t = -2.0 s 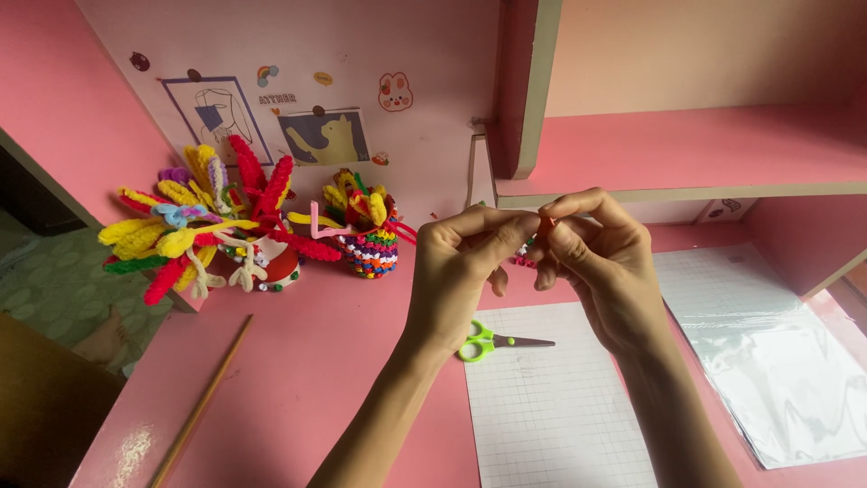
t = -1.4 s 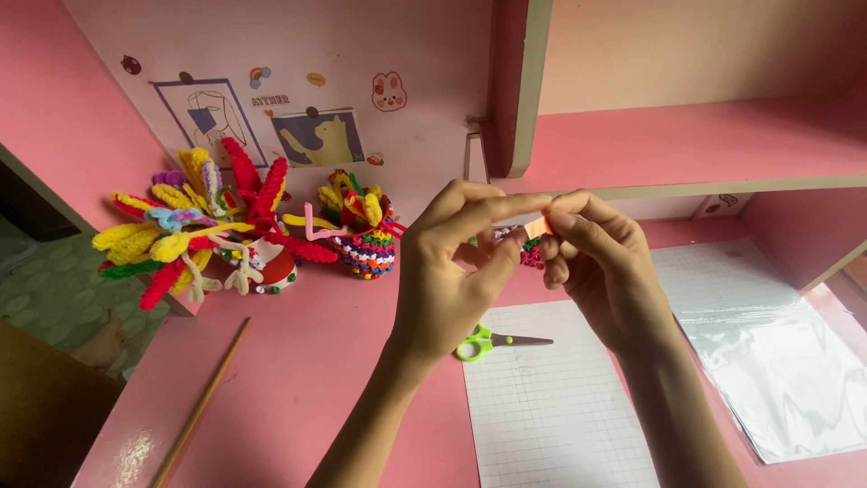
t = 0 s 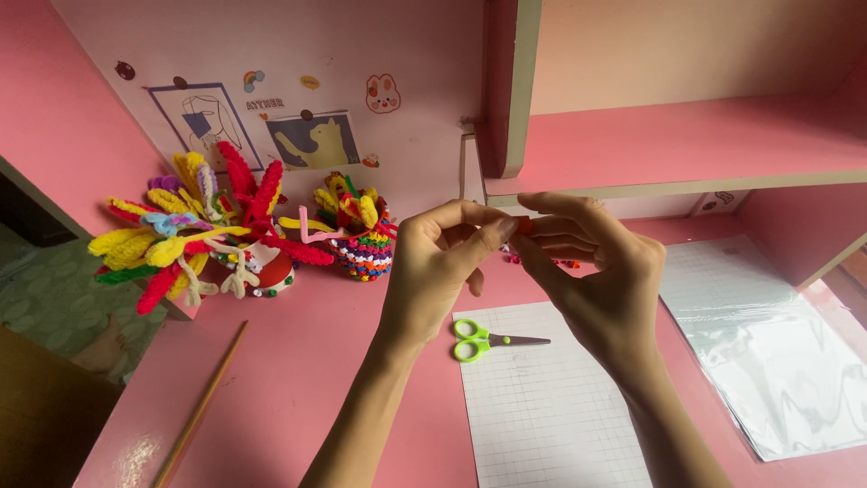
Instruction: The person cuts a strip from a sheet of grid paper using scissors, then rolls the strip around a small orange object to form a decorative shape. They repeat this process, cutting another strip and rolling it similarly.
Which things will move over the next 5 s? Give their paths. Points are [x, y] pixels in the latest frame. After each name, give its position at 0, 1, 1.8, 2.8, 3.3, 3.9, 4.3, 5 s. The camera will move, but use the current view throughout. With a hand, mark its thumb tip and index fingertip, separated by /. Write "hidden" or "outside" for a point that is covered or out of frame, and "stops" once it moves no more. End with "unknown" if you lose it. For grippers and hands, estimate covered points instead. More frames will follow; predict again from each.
small orange paper star: [522, 225] [531, 236] [586, 334] [567, 351] [541, 345] [543, 334] [534, 342] [527, 272]
green-handled scissors: [492, 340] [492, 340] [496, 355] [531, 446] [481, 382] [463, 361] stops
left hand: [511, 221]/[515, 226] [517, 246]/[523, 244] [468, 362]/[460, 348] [500, 426]/[490, 446] [458, 374]/[454, 355] outside [522, 353]/[534, 362] [526, 278]/[528, 275]
right hand: [519, 238]/[524, 205] [520, 246]/[523, 232] [597, 332]/[587, 342] [571, 340]/[567, 346] [544, 345]/[545, 347] [554, 338]/[549, 344] [546, 345]/[537, 344] [529, 292]/[531, 263]

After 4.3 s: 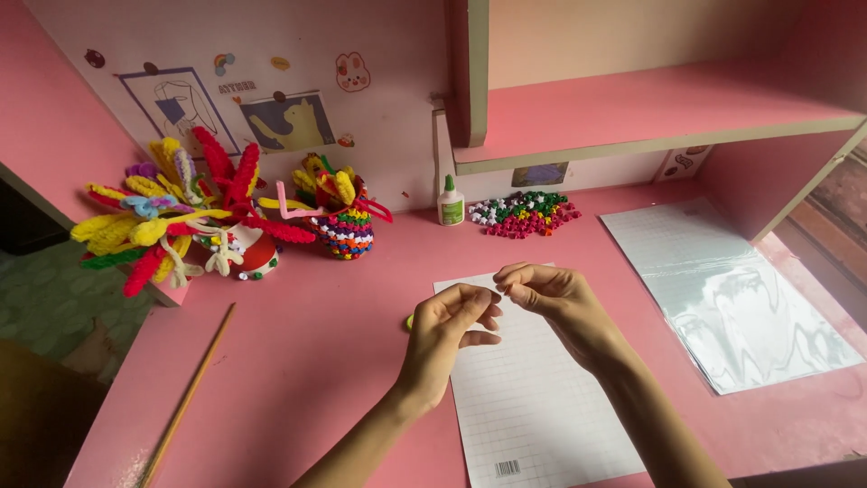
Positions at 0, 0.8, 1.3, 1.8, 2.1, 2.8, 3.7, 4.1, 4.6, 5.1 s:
small orange paper star: [500, 287] [482, 213] [476, 181] [481, 177] [478, 178] [488, 176] [476, 198] [479, 195] [479, 190] [483, 188]
left hand: [487, 294]/[499, 304] [481, 219]/[484, 217] [473, 182]/[485, 181] [470, 176]/[482, 183] [470, 182]/[479, 180] [469, 181]/[475, 189] [466, 200]/[474, 207] [471, 198]/[470, 209] [459, 183]/[469, 197] [464, 180]/[473, 191]
right hand: [510, 289]/[502, 290] [485, 231]/[484, 204] [481, 182]/[477, 161] [480, 181]/[479, 158] [485, 177]/[477, 160] [488, 182]/[485, 159] [473, 207]/[471, 193] [475, 203]/[473, 188] [476, 201]/[474, 180] [477, 202]/[479, 177]

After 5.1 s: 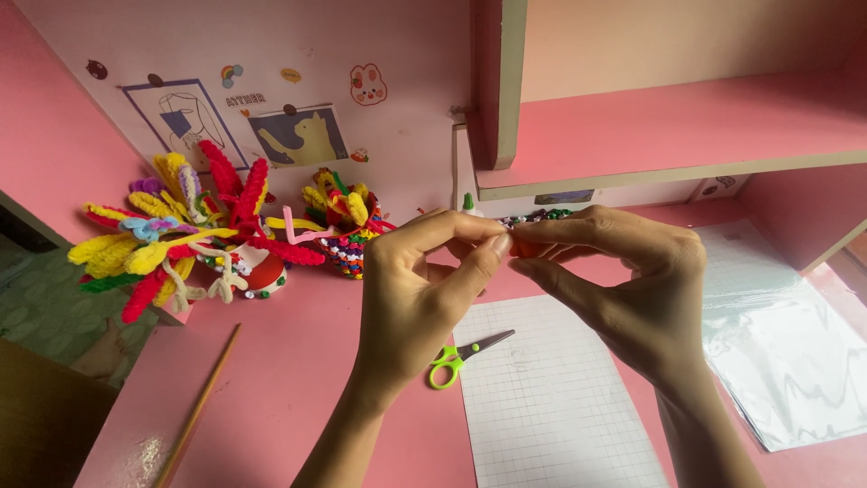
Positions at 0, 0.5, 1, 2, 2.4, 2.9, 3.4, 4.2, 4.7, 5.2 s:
small orange paper star: [524, 248] [523, 247] [516, 254] [518, 242] [523, 245] [529, 242] [536, 239] [542, 254] [537, 236] [536, 227]
left hand: [502, 240]/[512, 251] [500, 240]/[510, 251] [495, 247]/[500, 265] [509, 240]/[525, 231] [511, 246]/[518, 241] [509, 254]/[509, 250] [514, 242]/[511, 233] [524, 249]/[522, 256] [515, 241]/[514, 245] [513, 235]/[517, 234]
right hand: [515, 260]/[519, 233] [514, 256]/[517, 236] [507, 259]/[512, 243] [510, 250]/[516, 227] [511, 254]/[515, 226] [501, 257]/[500, 240] [522, 262]/[538, 222] [534, 269]/[535, 237] [533, 257]/[540, 224] [538, 248]/[532, 209]

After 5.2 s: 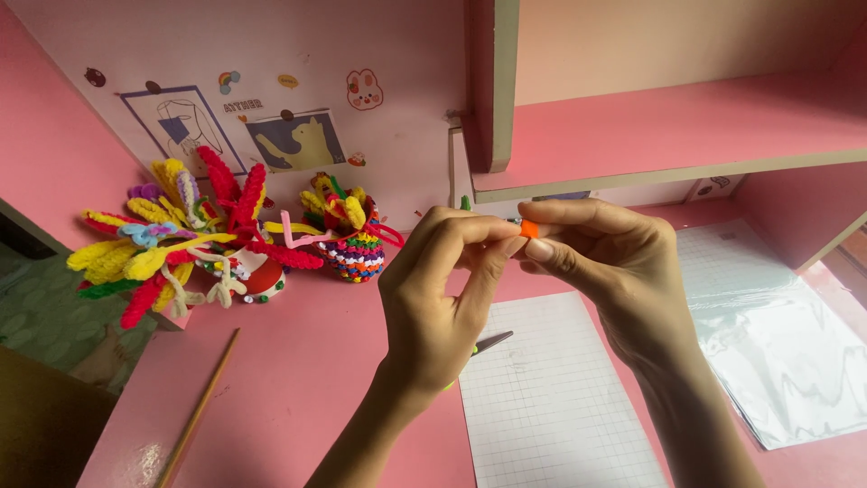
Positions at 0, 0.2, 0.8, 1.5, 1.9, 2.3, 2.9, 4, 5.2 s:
small orange paper star: [528, 229] [530, 230] [527, 232] [528, 224] [527, 234] [527, 231] [530, 227] [530, 227] [546, 236]
left hand: [506, 236]/[509, 236] [509, 238]/[508, 237] [507, 238]/[506, 244] [506, 235]/[508, 229] [502, 237]/[509, 242] [504, 237]/[507, 242] [505, 236]/[509, 231] [500, 241]/[504, 242] [526, 244]/[532, 249]
right hand: [531, 249]/[525, 211] [529, 250]/[528, 216] [532, 249]/[523, 216] [532, 235]/[521, 210] [525, 248]/[524, 220] [525, 247]/[523, 221] [530, 240]/[521, 213] [529, 240]/[525, 215] [539, 251]/[538, 236]

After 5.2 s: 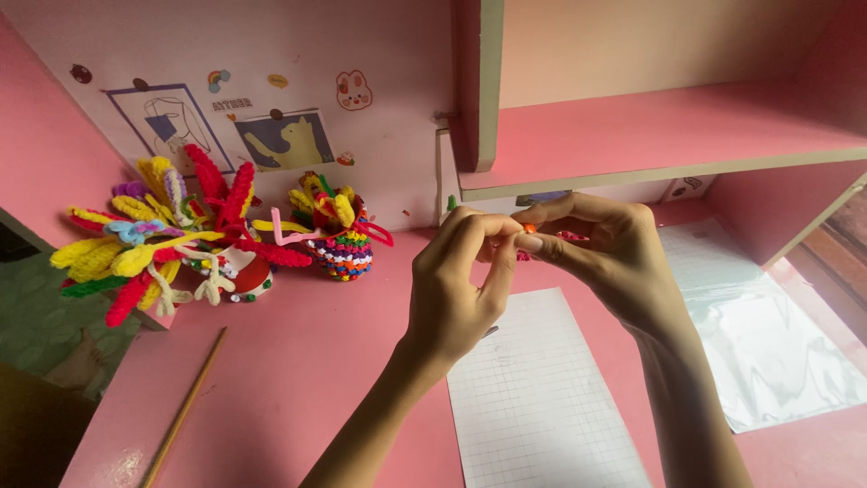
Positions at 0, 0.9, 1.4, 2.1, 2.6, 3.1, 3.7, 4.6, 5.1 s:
small orange paper star: [528, 229] [547, 252] [552, 259] stops
green-handled scissors: [492, 331] [492, 331] [492, 331] [457, 387] [416, 435] [356, 484] [351, 475] [360, 469] [361, 466]
sheet of grid paper: [536, 396] [536, 396] [536, 396] [536, 407] [538, 411] [530, 423] [529, 436] stops
left hand: [510, 235]/[516, 240] [529, 287]/[532, 286] [505, 287]/[507, 274] [431, 370]/[421, 363] [397, 400]/[387, 394] [355, 427]/[351, 402] [367, 422]/[353, 413] stops
right hand: [522, 242]/[521, 229] [551, 262]/[543, 249] [561, 285]/[562, 269] [545, 336]/[561, 295] [533, 326]/[528, 308] [531, 324]/[533, 322] [523, 332]/[528, 335] stops

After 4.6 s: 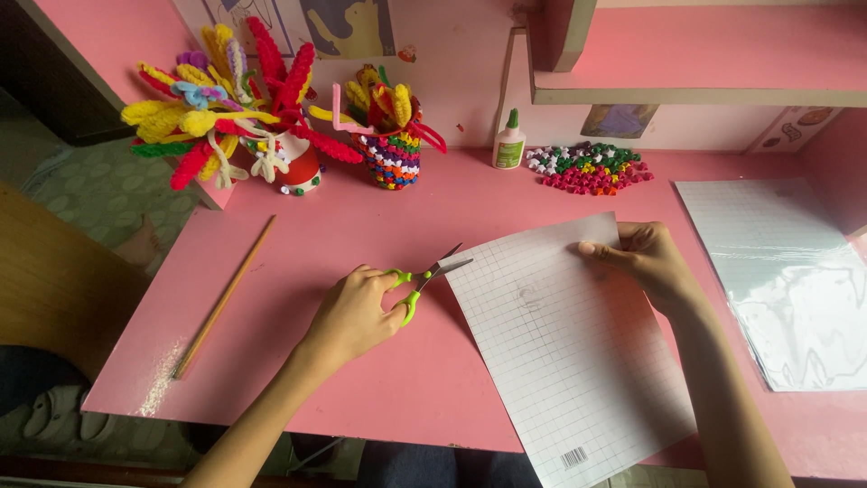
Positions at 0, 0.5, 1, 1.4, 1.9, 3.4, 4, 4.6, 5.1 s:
green-handled scissors: [424, 278] [424, 277] [423, 281] [421, 281] [422, 281] [434, 285] [433, 286] [441, 285] [446, 288]
left hand: [406, 307]/[395, 298] [406, 309]/[394, 302] [405, 311]/[392, 309] [403, 311]/[392, 311] [401, 309]/[391, 313] [416, 313]/[405, 310] [410, 304]/[394, 316] [417, 313]/[401, 316] [424, 310]/[406, 312]
right hand: [575, 249]/[581, 252] [573, 249]/[578, 251] [572, 250]/[577, 252] [572, 249]/[577, 250] [573, 247]/[578, 250] [566, 251]/[567, 252] [565, 248]/[568, 253] [559, 247]/[565, 255] [557, 258]/[560, 263]

